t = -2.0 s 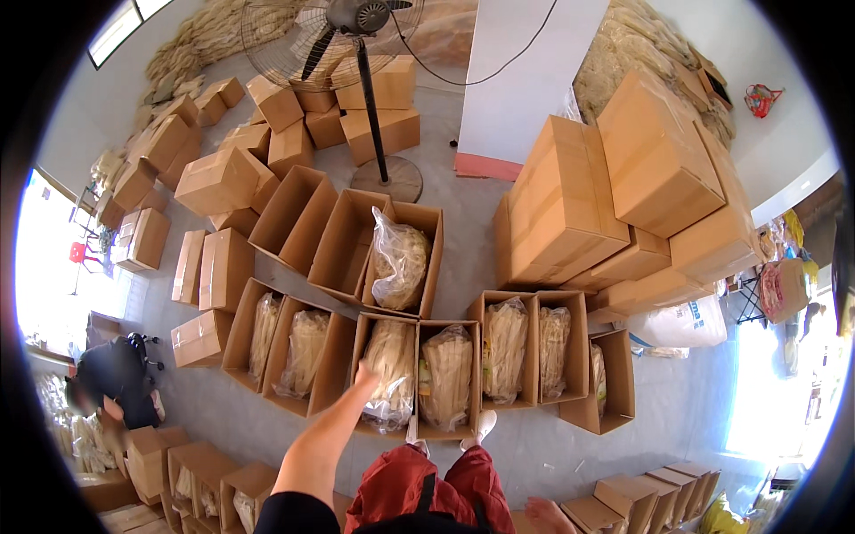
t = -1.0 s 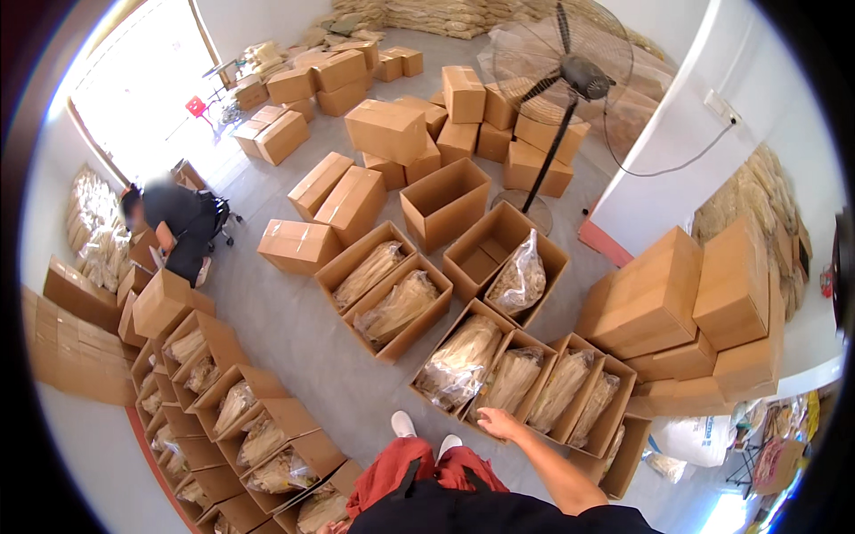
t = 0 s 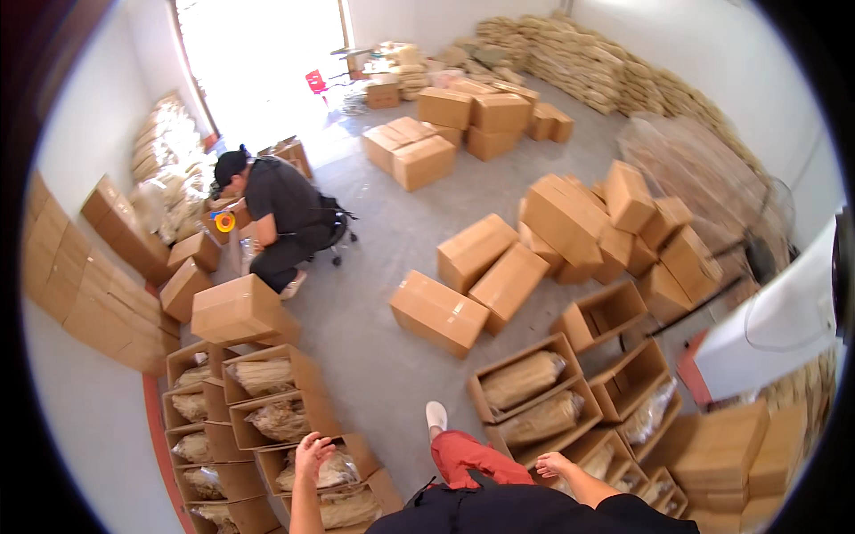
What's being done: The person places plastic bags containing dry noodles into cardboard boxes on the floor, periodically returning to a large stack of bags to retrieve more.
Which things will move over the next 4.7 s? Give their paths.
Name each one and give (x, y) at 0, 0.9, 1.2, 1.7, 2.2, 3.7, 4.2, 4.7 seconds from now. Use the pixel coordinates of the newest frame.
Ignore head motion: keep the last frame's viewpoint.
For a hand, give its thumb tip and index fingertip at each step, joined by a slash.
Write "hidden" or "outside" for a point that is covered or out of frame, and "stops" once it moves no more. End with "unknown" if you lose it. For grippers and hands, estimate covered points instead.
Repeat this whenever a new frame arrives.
left hand: (319, 442)/(319, 435) (297, 266)/(301, 269) (323, 182)/(326, 182) (318, 157)/(319, 159) (311, 112)/(311, 113) (278, 135)/(280, 139) (240, 132)/(240, 135) (230, 153)/(230, 158)
right hand: (539, 462)/(536, 460) (450, 290)/(452, 292) (452, 247)/(453, 250) (411, 137)/(412, 139) (405, 134)/(405, 136) (260, 102)/(261, 105) (253, 119)/(253, 121) (235, 143)/(235, 146)

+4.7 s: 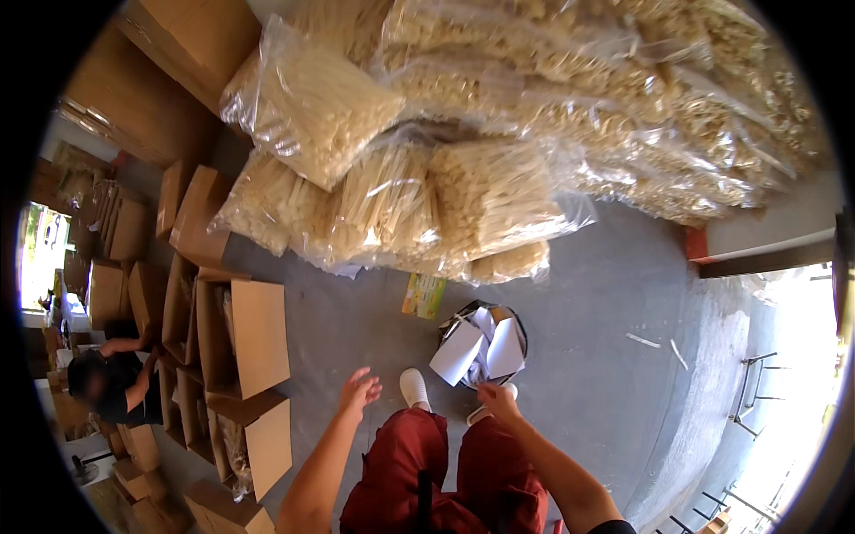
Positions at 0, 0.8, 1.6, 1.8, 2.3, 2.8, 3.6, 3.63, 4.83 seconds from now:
green and yellow label: (423, 295) (422, 297) (426, 296) (427, 296) (453, 302) (457, 279) (468, 326) (468, 327) hidden
crumpled white paper scrap: (345, 270) (345, 270) (497, 316) (503, 330) hidden hidden hidden hidden hidden
left hand: (370, 381)/(367, 370) (355, 287)/(353, 278) (419, 288)/(397, 273) (422, 301)/(400, 285) (449, 299)/(448, 294) (455, 297)/(427, 276) (471, 305)/(470, 307) (471, 305)/(470, 309) (476, 311)/(478, 312)
right hand: (480, 393)/(479, 387) (430, 315)/(438, 311) (493, 314)/(498, 312) (502, 335)/(514, 324) (465, 316)/(461, 322) (492, 298)/(492, 291) (477, 310)/(476, 304) (477, 311)/(475, 305) (482, 314)/(484, 313)

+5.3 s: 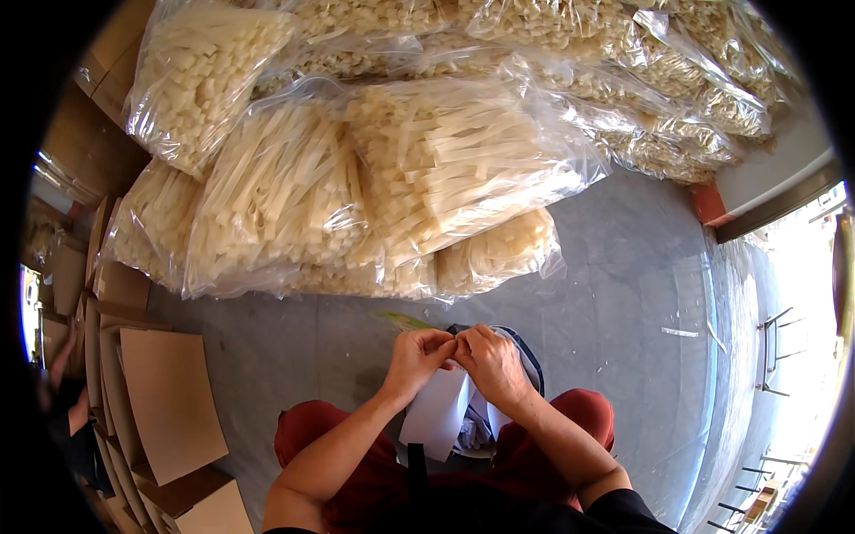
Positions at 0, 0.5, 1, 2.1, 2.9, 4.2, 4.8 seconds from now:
clear bag of dry noodles: (461, 164) (461, 164) (461, 164) (454, 162) (493, 178) (489, 189) (502, 204)
green and yellow label: (407, 323) (439, 337) (420, 335) (613, 231) (516, 158) (503, 163) (507, 171)
white backing sheet: hidden (459, 326) (448, 302) (344, 214) (484, 312) (363, 409) (361, 413)
left hand: (453, 343)/(457, 342) (426, 343)/(430, 343) (398, 312)/(402, 311) (351, 159)/(352, 180) (489, 280)/(468, 278) (371, 354)/(369, 345) (378, 356)/(377, 348)
right hand: (462, 349)/(466, 343) (488, 319)/(485, 318) (482, 333)/(479, 324) (652, 259)/(649, 254) (522, 183)/(553, 177) (566, 174)/(602, 176) (590, 178)/(589, 188)

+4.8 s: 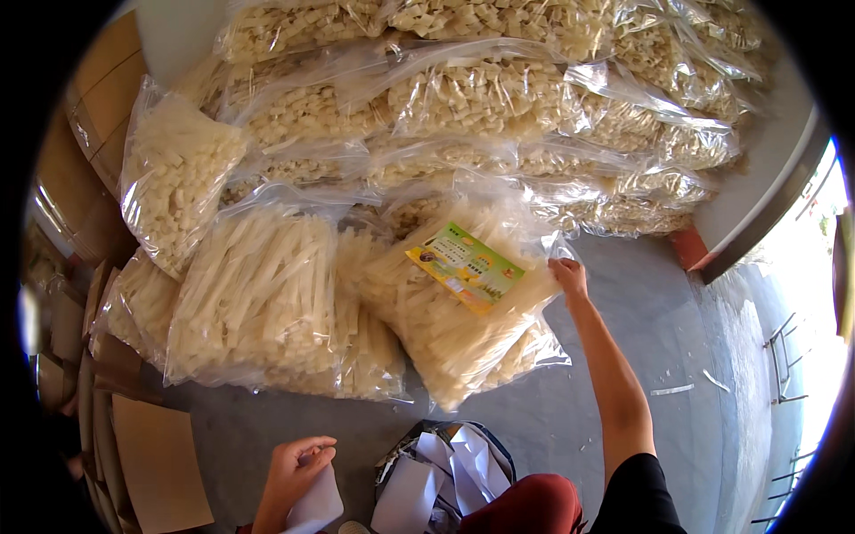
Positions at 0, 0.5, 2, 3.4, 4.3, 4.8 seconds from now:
clear bag of dry noodles: (461, 300) (473, 321) (292, 447) (250, 405) stops
green and yellow label: (465, 267) (467, 310) hidden hidden hidden hidden
white backing sheet: (315, 502) (314, 475) hidden outside (343, 510) (343, 512)
left hand: (330, 454)/(331, 447) (365, 421)/(367, 422) outside/(251, 491) (366, 482)/(360, 467) (386, 458)/(380, 446) (387, 460)/(382, 449)
right hand: (551, 260)/(552, 270) (564, 358)/(568, 367) (168, 518)/(165, 517) (463, 442)/(454, 443) (466, 439)/(460, 427) (470, 438)/(466, 432)

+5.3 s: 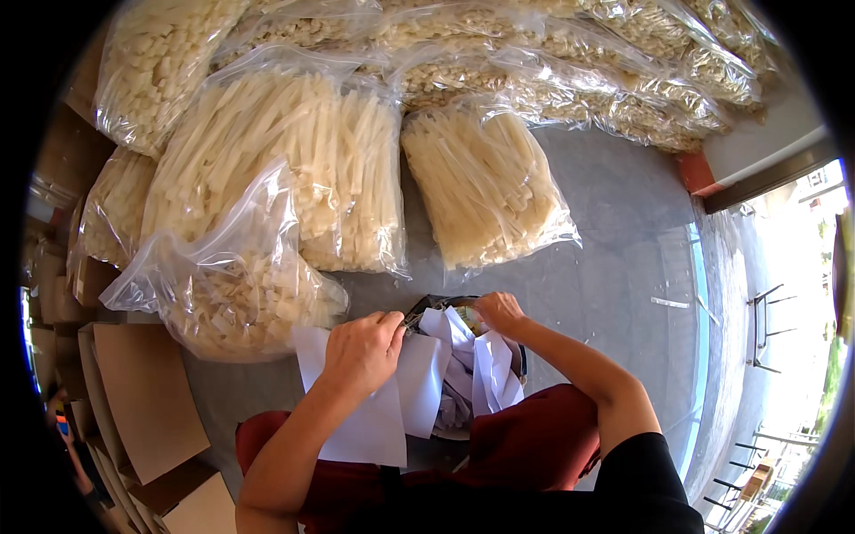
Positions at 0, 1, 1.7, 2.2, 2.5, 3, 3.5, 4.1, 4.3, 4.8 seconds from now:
green and yellow label: (468, 318) (430, 303) (416, 354) (434, 356) (436, 345) (432, 344) (416, 343) (422, 372) (444, 365) (481, 195)
white backing sheet: (358, 411) (387, 411) (391, 391) (403, 407) (402, 407) (399, 397) (378, 404) (363, 396) (316, 400) (333, 380)
white backing sheet: hidden hidden hidden hidden hidden hidden (424, 294) (407, 271) (401, 264) (388, 246)
left hand: (401, 329)/(397, 322) (417, 322)/(421, 297) (408, 305)/(412, 306) (413, 309)/(416, 311) (418, 309)/(423, 311) (415, 307)/(414, 311) (415, 307)/(418, 311) (416, 318)/(420, 315) (374, 305)/(386, 269) (338, 268)/(342, 278)
right hand: (480, 311)/(483, 310) (452, 312)/(445, 302) (427, 315)/(417, 298) (428, 310)/(428, 305) (429, 311)/(432, 304) (427, 311)/(430, 306) (439, 288)/(439, 294) (429, 317)/(416, 289) (451, 319)/(436, 307) (504, 199)/(508, 199)

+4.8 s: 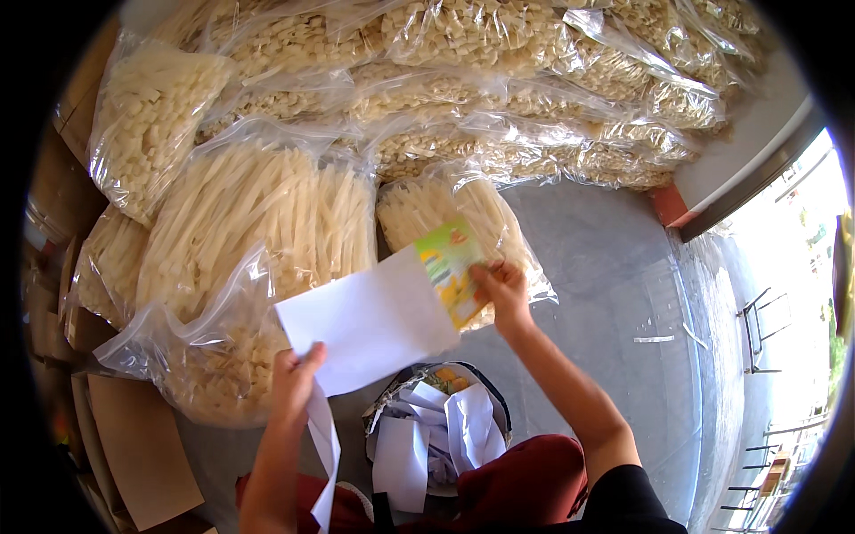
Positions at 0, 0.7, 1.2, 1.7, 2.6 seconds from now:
green and yellow label: (452, 271) (466, 231) stops
white backing sheet: (323, 447) (344, 477) (347, 482) (351, 496) outside
white backing sheet: (367, 324) (384, 395) (395, 413) (376, 389) hidden
left hand: (322, 346)/(326, 355) (368, 391)/(367, 399) (378, 408)/(370, 411) (359, 402)/(365, 395) (420, 460)/(395, 441)
right hand: (475, 272)/(479, 271) (499, 227)/(515, 205) (447, 224)/(453, 200) (417, 305)/(412, 273) (495, 411)/(490, 394)

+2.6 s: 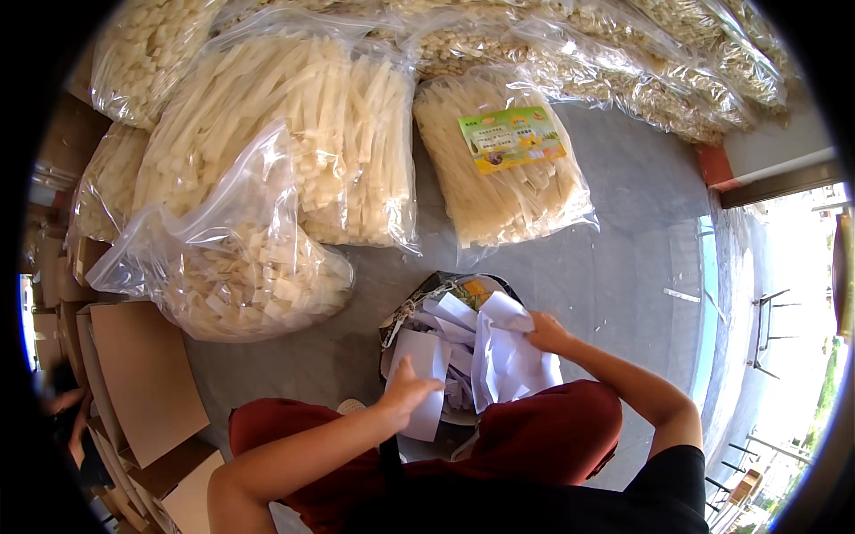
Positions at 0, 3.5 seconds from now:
bunch of white backing papers: (470, 363) (145, 383)
left hand: (439, 381)/(414, 358) (113, 366)/(103, 356)
right hand: (522, 336)/(519, 317) (463, 243)/(468, 246)

